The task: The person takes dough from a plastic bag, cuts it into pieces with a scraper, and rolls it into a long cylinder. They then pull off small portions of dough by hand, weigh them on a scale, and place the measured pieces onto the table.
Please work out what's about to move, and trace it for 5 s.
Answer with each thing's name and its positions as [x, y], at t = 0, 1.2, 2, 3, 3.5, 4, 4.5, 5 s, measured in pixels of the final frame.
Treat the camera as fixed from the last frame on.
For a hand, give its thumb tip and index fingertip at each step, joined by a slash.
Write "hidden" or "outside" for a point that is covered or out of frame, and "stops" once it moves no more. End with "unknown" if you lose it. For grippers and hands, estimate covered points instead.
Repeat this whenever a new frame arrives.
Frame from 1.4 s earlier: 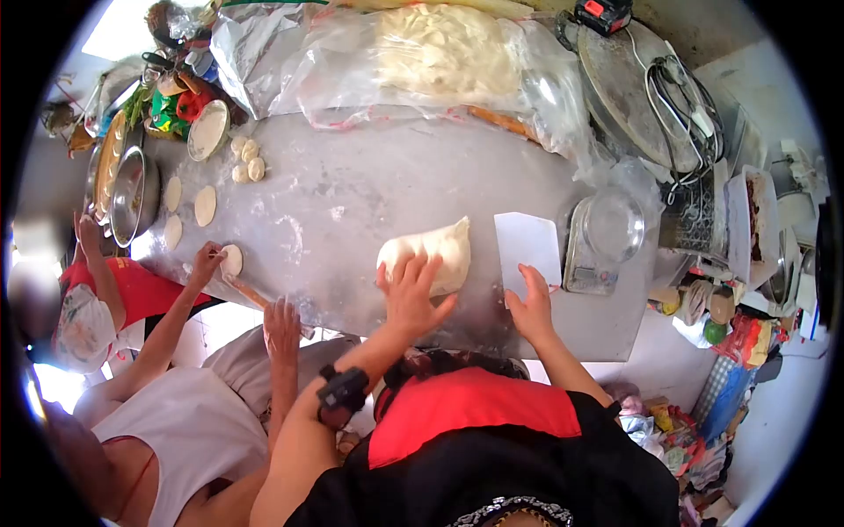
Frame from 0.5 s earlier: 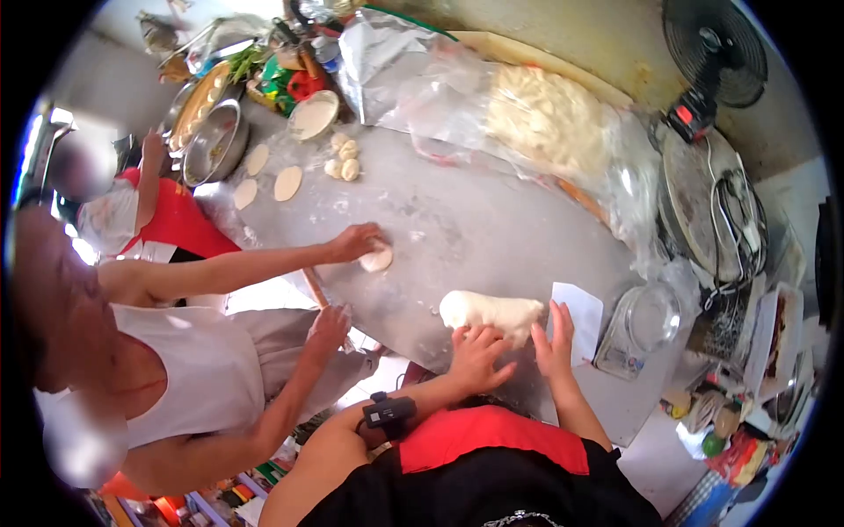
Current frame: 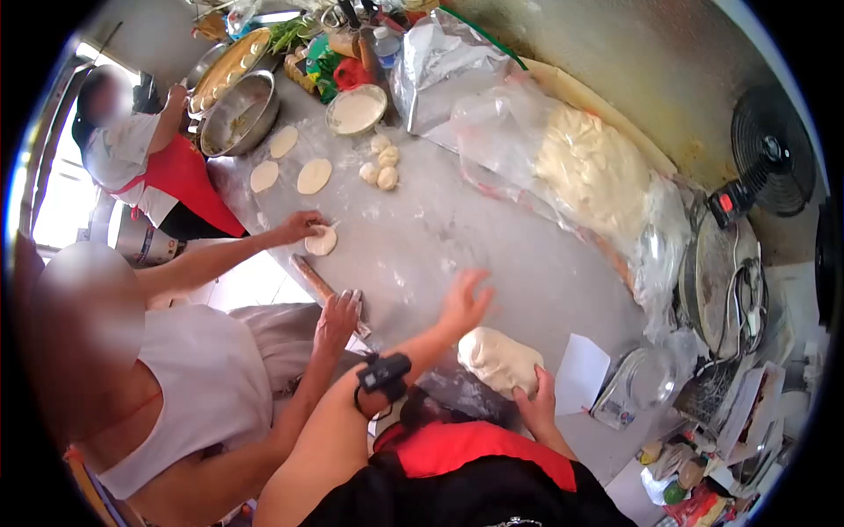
long dough log: [501, 361] [497, 361] [528, 279] [505, 309] [512, 311] [518, 313] [514, 310] [512, 310]
white plastic dough scraper: [580, 374] [580, 374] [580, 374] [589, 364] [565, 400] [575, 336] [580, 338] [572, 319]
left hand: [491, 294]/[484, 271] [522, 245]/[522, 237] [510, 285]/[513, 256] [508, 366]/[535, 337] unknown
right hand: [516, 392]/[538, 367] [526, 361]/[545, 343] [562, 309]/[571, 293] [568, 371]/[612, 351] [541, 411]/[591, 395] [585, 353]/[596, 357] [585, 357]/[593, 352] [582, 339]/[590, 334]

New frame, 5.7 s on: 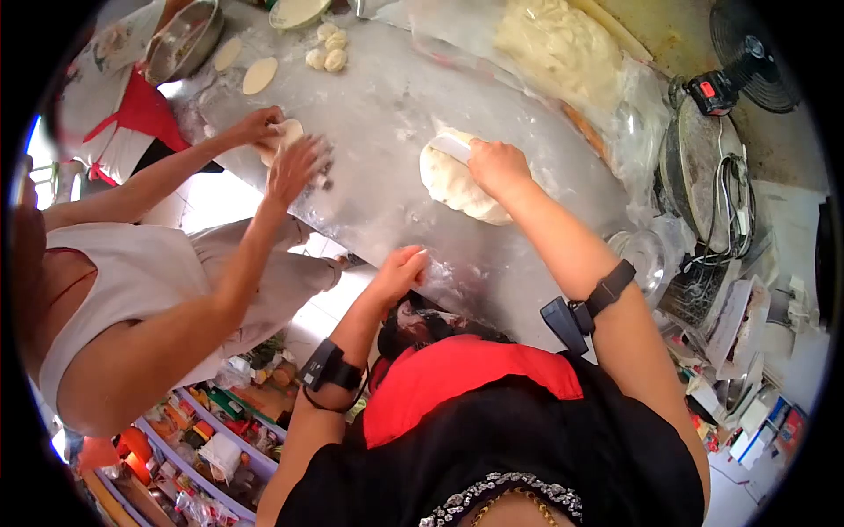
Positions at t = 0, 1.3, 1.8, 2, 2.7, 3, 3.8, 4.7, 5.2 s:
long dough log: [462, 182] [462, 182] [462, 182] [462, 182] [482, 191] [515, 207] [515, 207] [515, 207] [519, 213]
white plastic dough scraper: [455, 149] [485, 164] [485, 164] [490, 165] [457, 149] [478, 137] [560, 249] stops
left hand: [425, 249]/[422, 270] [497, 267]/[493, 263] [484, 248]/[482, 258] [468, 230]/[464, 229] [483, 232]/[481, 211] [473, 243]/[470, 238] [485, 204]/[484, 196] [528, 324]/[536, 319] [483, 188]/[510, 159]
right hand: [480, 161]/[479, 157] [649, 422]/[648, 418] [646, 321]/[644, 322] [564, 206]/[568, 198] [477, 155]/[477, 152] [495, 140]/[497, 135] [590, 260]/[616, 240] [541, 297]/[524, 296] [524, 318]/[554, 290]

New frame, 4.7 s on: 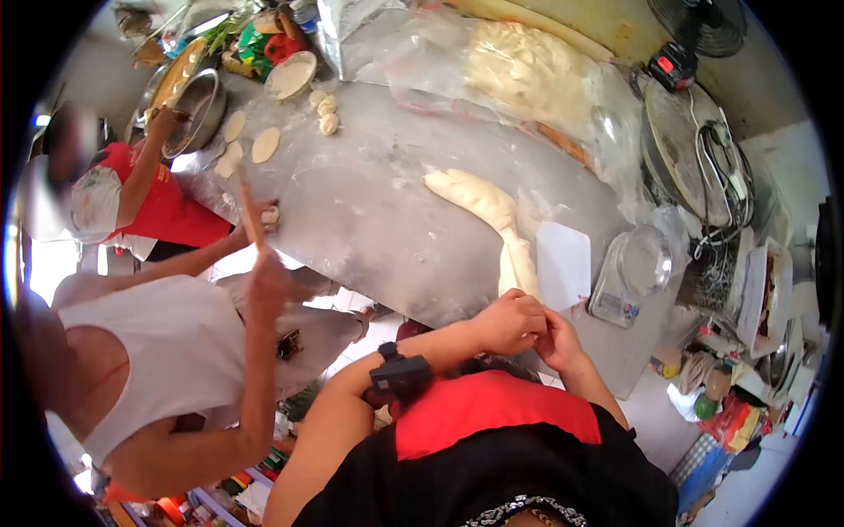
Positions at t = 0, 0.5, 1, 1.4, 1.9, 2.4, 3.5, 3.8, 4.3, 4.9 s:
long dough log: [505, 227] [511, 236] [457, 162] [451, 182] [455, 157] [422, 169] [474, 242] [474, 242] [474, 242] [480, 230]
thick dough chunk: hidden hidden hidden hidden hidden hidden [525, 154] [488, 200] [498, 166] [491, 129]
left hand: [532, 337]/[539, 331] [474, 220]/[494, 187] [387, 172]/[392, 158] [434, 234]/[431, 201] [432, 159]/[421, 135] [411, 221]/[410, 171] [501, 153]/[496, 137] [468, 189]/[470, 165] [474, 163]/[484, 123] [458, 229]/[459, 206]
right hand: [544, 311]/[527, 313] [533, 335]/[559, 303] [550, 218]/[547, 188] [532, 203]/[537, 161] [539, 204]/[543, 161] [532, 139]/[540, 110] [543, 180]/[565, 148] [518, 217]/[522, 180] [523, 178]/[531, 141] [546, 292]/[588, 256]

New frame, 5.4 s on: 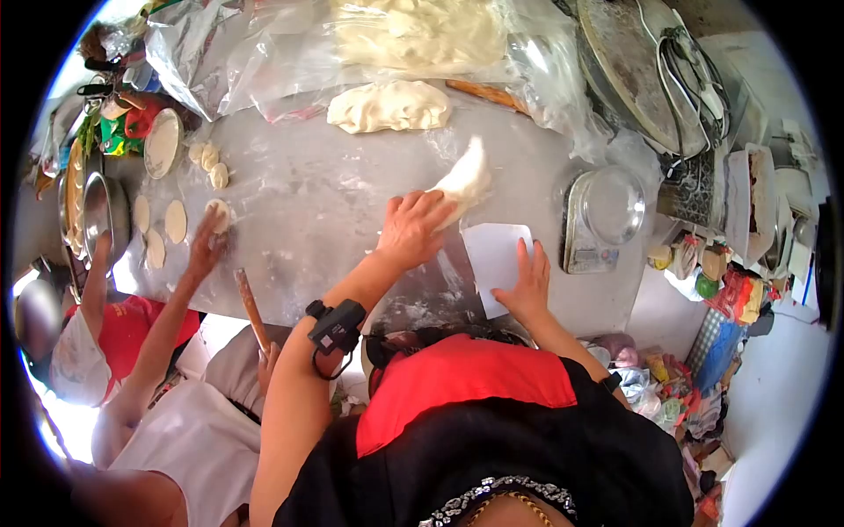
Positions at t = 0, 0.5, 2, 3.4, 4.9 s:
long dough log: [455, 188] [450, 215] [486, 299] [460, 306] [511, 286]
white plastic dough scraper: [497, 265] [491, 277] [487, 57] [487, 57] [495, 50]
digital scale with steel pan: [604, 217] [604, 217] [604, 217] [604, 217] [500, 176]
left hand: [438, 236]/[453, 198] [444, 235]/[455, 204] [423, 316]/[428, 293] [436, 327]/[433, 298] [488, 70]/[490, 76]
right hand: [495, 292]/[523, 241] [509, 296]/[515, 262] [545, 314]/[542, 300] [517, 319]/[516, 296] [522, 256]/[552, 213]

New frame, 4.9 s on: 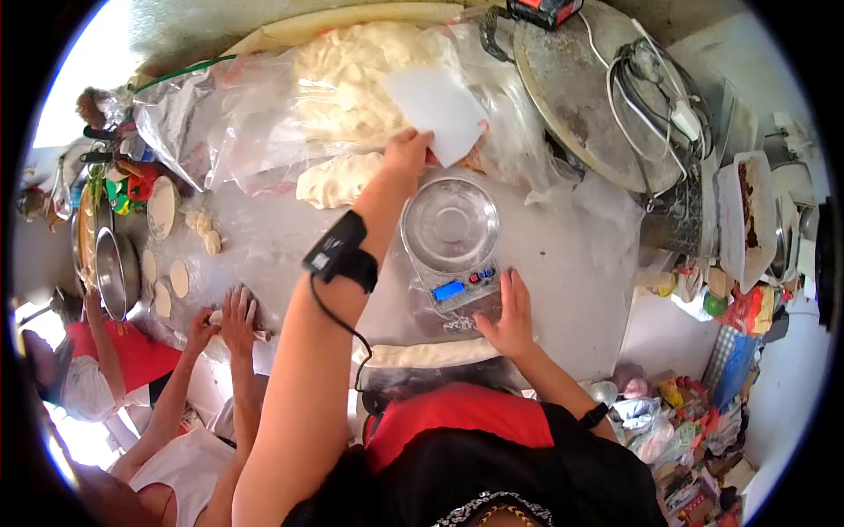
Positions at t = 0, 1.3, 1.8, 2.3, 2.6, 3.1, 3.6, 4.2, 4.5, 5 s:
long dough log: [429, 353] [429, 353] [429, 353] [477, 350] [485, 359] [489, 355] [495, 365] [493, 357] [499, 363] [495, 356]
white plastic dough scraper: [437, 113] [384, 84] stops
small dough piece: hidden hidden hidden hidden hidden [400, 253] [465, 235] stops
small dough piece: hidden hidden hidden hidden hidden hidden [431, 368] [343, 289] stops
small dough piece: hidden hidden hidden hidden hidden hidden hidden hidden [439, 365] [357, 312]
left hand: [432, 135]/[437, 140] [434, 293]/[414, 269] [411, 237]/[410, 232] [374, 337]/[374, 326] [420, 359]/[413, 350] [403, 293]/[393, 269] [446, 362]/[438, 351] [442, 358]/[432, 340] [446, 356]/[439, 347] [430, 346]/[422, 332]
right hand: [481, 318]/[509, 275] [487, 289]/[506, 255] [465, 301]/[484, 286] [414, 361]/[413, 346] [414, 369]/[414, 351] [431, 370]/[428, 353] [430, 370]/[431, 358] [443, 369]/[441, 352] [441, 380]/[439, 371] [450, 371]/[447, 348]

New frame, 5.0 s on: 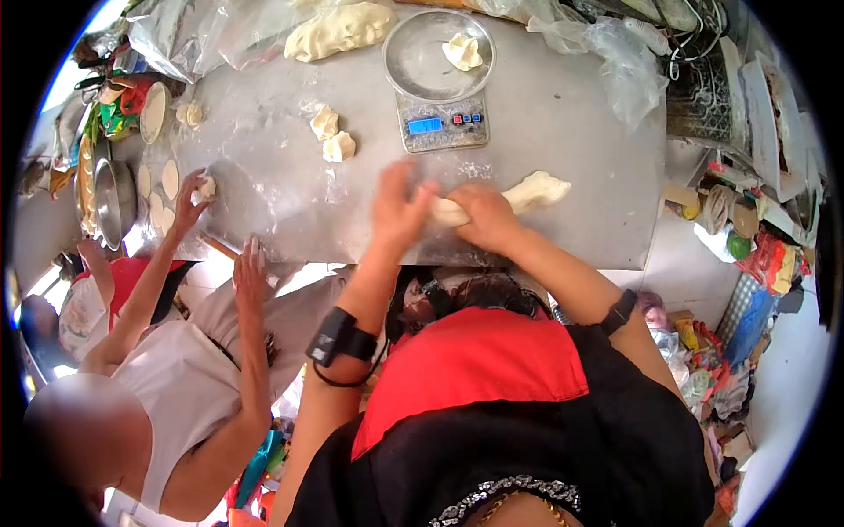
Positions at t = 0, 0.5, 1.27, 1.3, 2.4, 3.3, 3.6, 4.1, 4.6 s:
long dough log: [508, 200] [512, 205] [511, 201] [510, 201] [553, 152] [571, 172] [560, 179] [604, 226] [615, 196]
small dough piece: [462, 51] [462, 51] [462, 51] [462, 51] [441, 56] [482, 210] stops
small dough piece: hidden hidden [455, 206] [448, 198] [444, 186] stops
tiny dough scrap: hidden hidden hidden hidden hidden hidden hidden [424, 112] [539, 211]
left hand: [426, 184]/[416, 170] [377, 167]/[371, 157] [463, 193]/[458, 186] [458, 189]/[454, 183] [342, 95]/[330, 78] [328, 108]/[331, 103] [486, 155]/[481, 132] [445, 115]/[427, 105] [492, 232]/[483, 199]
right hand: [453, 228]/[449, 195] [460, 248]/[448, 226] [458, 228]/[455, 217] [460, 230]/[457, 221] [456, 60]/[446, 50] [594, 155]/[606, 161] [551, 156]/[570, 147] [600, 204]/[588, 175] [534, 211]/[531, 197]

